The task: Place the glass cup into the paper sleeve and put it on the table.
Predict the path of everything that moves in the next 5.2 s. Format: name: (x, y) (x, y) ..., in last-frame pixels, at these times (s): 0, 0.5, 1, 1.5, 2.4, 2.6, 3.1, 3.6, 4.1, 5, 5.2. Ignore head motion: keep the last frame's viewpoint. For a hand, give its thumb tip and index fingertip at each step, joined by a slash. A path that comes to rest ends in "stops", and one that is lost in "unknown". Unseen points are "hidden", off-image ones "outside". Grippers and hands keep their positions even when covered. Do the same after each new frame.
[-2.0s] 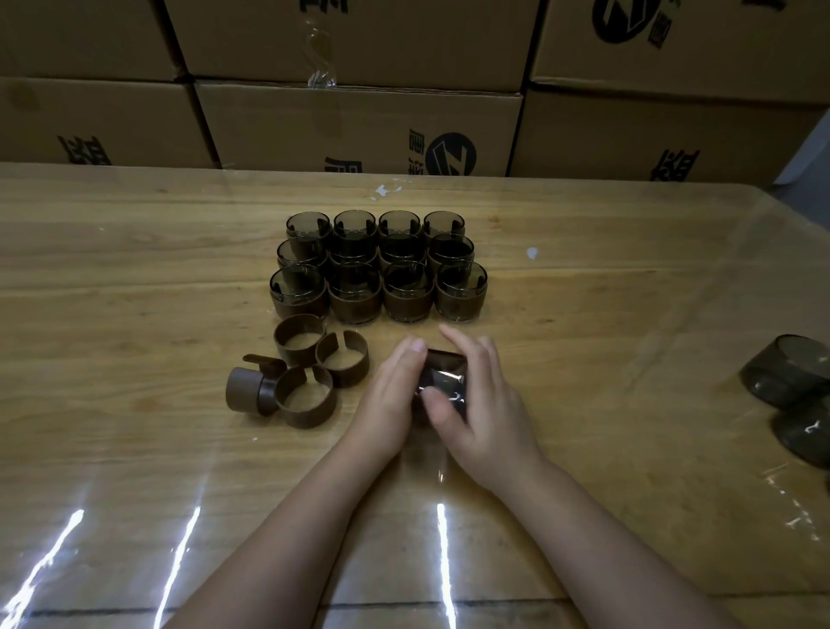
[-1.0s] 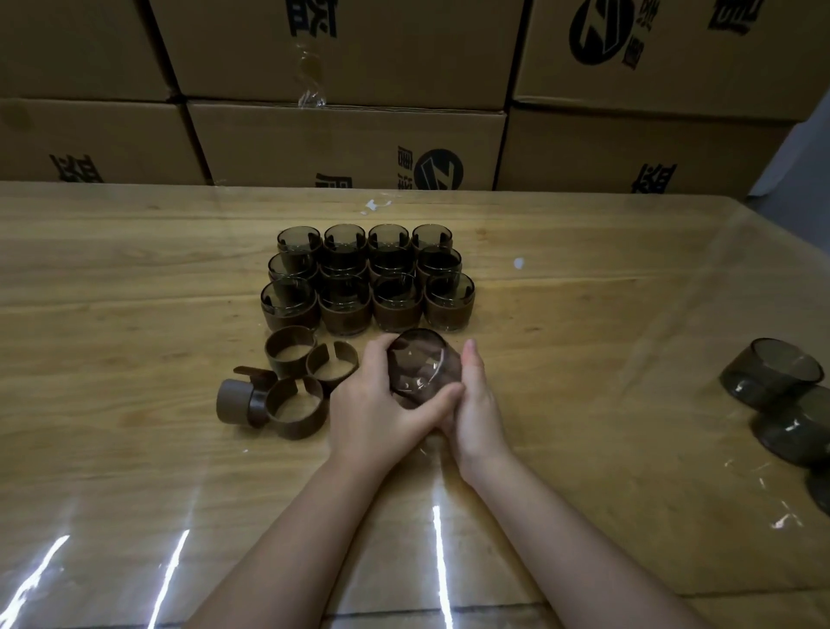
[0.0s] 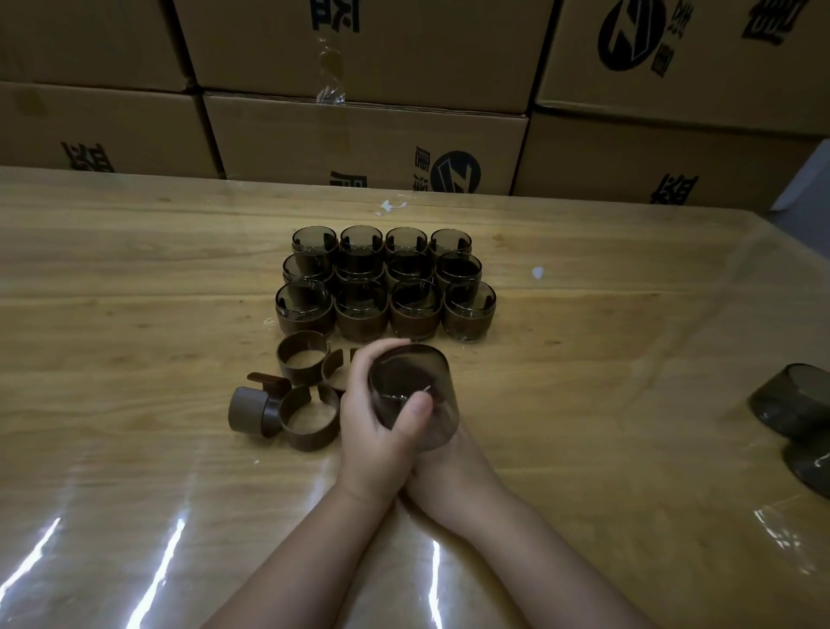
smoky glass cup: (414, 393) (406, 376) (410, 374) (438, 386) (476, 394) (475, 390) (473, 391) (451, 385) (462, 372) (466, 385) (467, 386)
brown paper sleeve: (341, 372) (436, 354) (473, 353) (455, 375) (452, 392) (451, 391) (453, 390) (442, 385) (465, 368) (468, 380) (470, 377)
left hand: (431, 373)/(407, 337) (440, 388)/(388, 330) (423, 354)/(407, 323) (440, 371)/(444, 348) (472, 395)/(465, 357) (473, 397)/(448, 338) (474, 398)/(450, 350) (470, 386)/(424, 342) (435, 367)/(435, 348) (443, 372)/(452, 348) (442, 371)/(462, 348)
right hand: (384, 431)/(363, 390) (440, 387)/(432, 380) (485, 386)/(475, 373) (494, 395)/(464, 392) (504, 356)/(460, 380) (503, 353)/(464, 378) (505, 354)/(466, 376) (484, 365)/(466, 374) (488, 353)/(466, 348) (507, 375)/(483, 312) (500, 375)/(486, 309)

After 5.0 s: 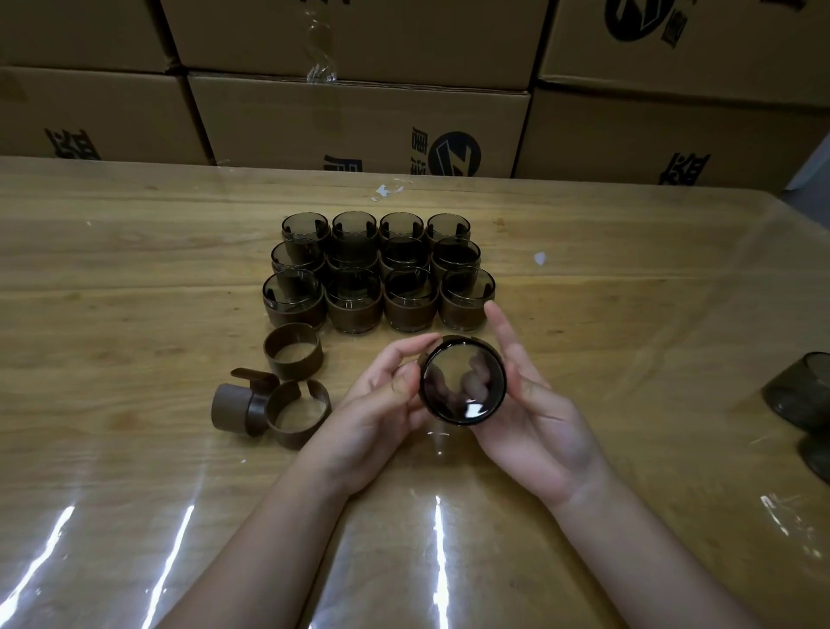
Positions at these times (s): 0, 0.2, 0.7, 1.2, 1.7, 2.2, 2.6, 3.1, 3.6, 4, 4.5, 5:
smoky glass cup: (462, 380) (466, 383) (450, 382) (446, 352) (457, 357) (459, 360) (460, 362) (454, 364) (471, 358) (464, 360) (458, 367) (470, 376)
brown paper sleeve: (463, 376) (466, 372) (452, 375) (444, 346) (450, 350) (451, 353) (451, 355) (447, 350) (456, 348) (455, 352) (451, 365) (456, 361)
left hand: (436, 367)/(448, 340) (436, 366)/(459, 340) (442, 376)/(444, 329) (415, 353)/(417, 314) (439, 373)/(420, 319) (440, 388)/(427, 334) (442, 386)/(424, 335) (446, 374)/(417, 319) (453, 385)/(428, 315) (435, 373)/(424, 324) (460, 395)/(418, 314) (463, 404)/(450, 323)
right hand: (505, 370)/(480, 302) (497, 370)/(483, 299) (470, 383)/(477, 317) (471, 384)/(476, 326) (473, 384)/(480, 334) (475, 384)/(478, 336) (475, 383)/(477, 336) (467, 372)/(479, 330) (477, 381)/(492, 345) (468, 389)/(485, 329) (473, 392)/(480, 328) (470, 375)/(484, 339)

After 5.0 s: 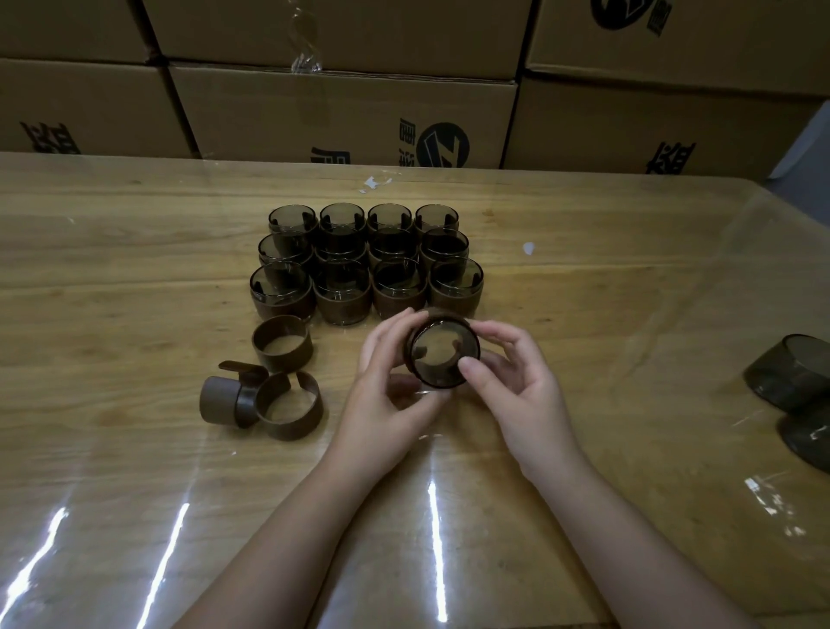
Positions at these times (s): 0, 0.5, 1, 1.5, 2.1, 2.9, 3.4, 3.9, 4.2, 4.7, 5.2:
smoky glass cup: (442, 350) (435, 346) (461, 326) (469, 327) (465, 327) (476, 326) stops
brown paper sleeve: (442, 348) (436, 338) (463, 338) (469, 339) (454, 340) stops
smoky glass cup: (787, 371) (787, 371) (787, 371) (787, 371) (787, 371) (787, 371) (817, 371) (437, 330) (407, 325) (405, 324) (428, 341)
left hand: (451, 392)/(437, 311) (428, 384)/(421, 319) (449, 391)/(460, 340) (463, 408)/(460, 339) (447, 396)/(445, 346) (444, 390)/(456, 369) (436, 384)/(452, 375) (418, 347)/(404, 310) (373, 319)/(416, 321) (398, 343)/(389, 319) (419, 359)/(409, 308)
right hand: (458, 363)/(471, 327) (449, 364)/(468, 308) (469, 358)/(479, 315) (470, 351)/(491, 305) (471, 351)/(480, 306) (519, 330)/(531, 303) (714, 357)/(735, 386) (463, 340)/(443, 342) (455, 360)/(458, 305) (444, 366)/(446, 312) (451, 361)/(454, 301)

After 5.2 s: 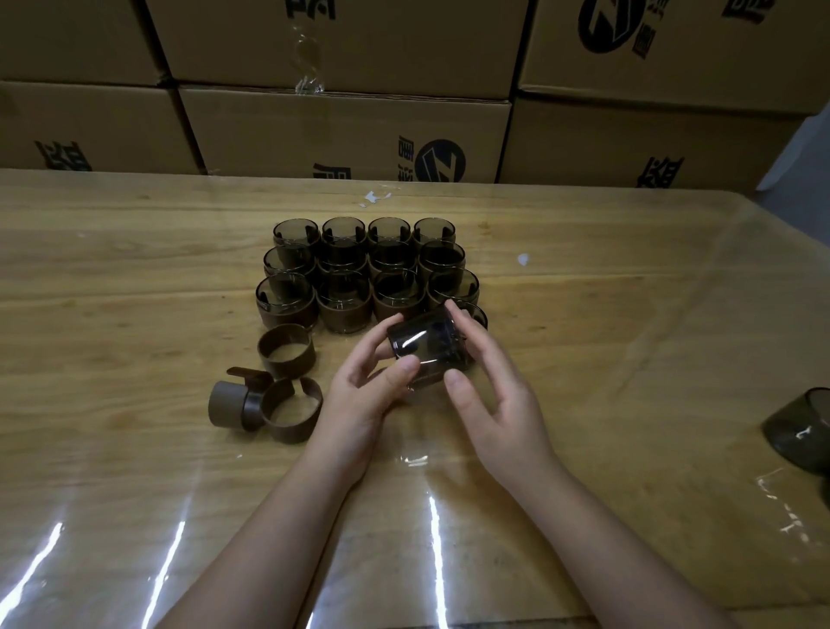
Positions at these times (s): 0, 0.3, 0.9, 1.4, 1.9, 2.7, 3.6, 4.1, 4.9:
smoky glass cup: (425, 345) (418, 347) (398, 327) (406, 339) (436, 365) (406, 328) (425, 356) (411, 366) (422, 370)
left hand: (417, 363)/(408, 316) (399, 340)/(424, 331) (355, 325)/(401, 328) (391, 346)/(394, 341) (416, 357)/(425, 346) (404, 347)/(392, 323) (409, 366)/(402, 313) (397, 361)/(400, 313) (426, 369)/(413, 316)
right hand: (448, 365)/(450, 308) (447, 363)/(449, 307) (447, 367)/(442, 318) (444, 374)/(440, 327) (449, 366)/(453, 309) (432, 380)/(441, 318) (420, 392)/(443, 314) (413, 400)/(430, 324) (429, 380)/(428, 329)

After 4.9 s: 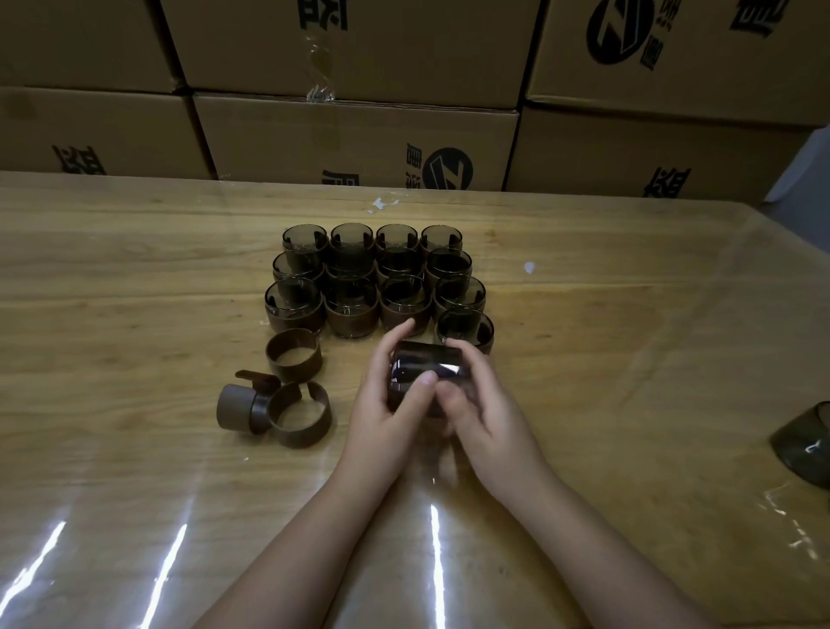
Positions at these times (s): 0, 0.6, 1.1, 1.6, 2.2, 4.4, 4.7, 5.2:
smoky glass cup: (429, 377) (439, 387) (444, 399) (453, 400) (439, 395) (412, 366) stops
brown paper sleeve: (300, 414) (300, 414) (300, 414) (300, 414) (300, 414) (433, 339) (437, 351) (424, 362)
left hand: (433, 376)/(420, 323) (413, 349)/(435, 350) (448, 375)/(463, 358) (436, 361)/(455, 366) (456, 393)/(444, 350) (377, 335)/(405, 326) (413, 344)/(406, 321) (414, 360)/(413, 328)
right hand: (435, 387)/(434, 336) (420, 378)/(426, 353) (456, 353)/(438, 337) (437, 380)/(432, 365) (467, 365)/(428, 374) (460, 373)/(449, 357) (460, 379)/(454, 369) (453, 383)/(440, 348)

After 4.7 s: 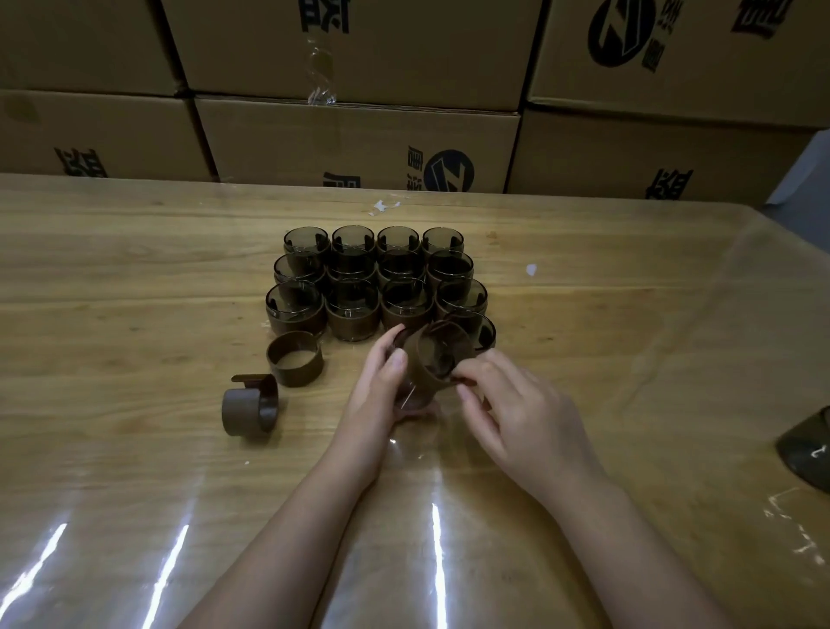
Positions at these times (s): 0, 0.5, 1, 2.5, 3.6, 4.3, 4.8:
smoky glass cup: (418, 370) (418, 371) (432, 382) (431, 381) (447, 373) (431, 359) (431, 355)
brown paper sleeve: (438, 354) (426, 366) (436, 387) (431, 382) (458, 370) (431, 356) (431, 351)
left hand: (415, 347)/(407, 325) (416, 364)/(415, 331) (442, 380)/(433, 340) (403, 349)/(427, 329) (443, 385)/(448, 348) (412, 365)/(405, 315) (422, 384)/(400, 332)
right hand: (463, 383)/(456, 373) (455, 388)/(442, 351) (473, 364)/(446, 341) (468, 363)/(442, 339) (448, 385)/(459, 338) (441, 393)/(458, 322) (450, 390)/(466, 333)

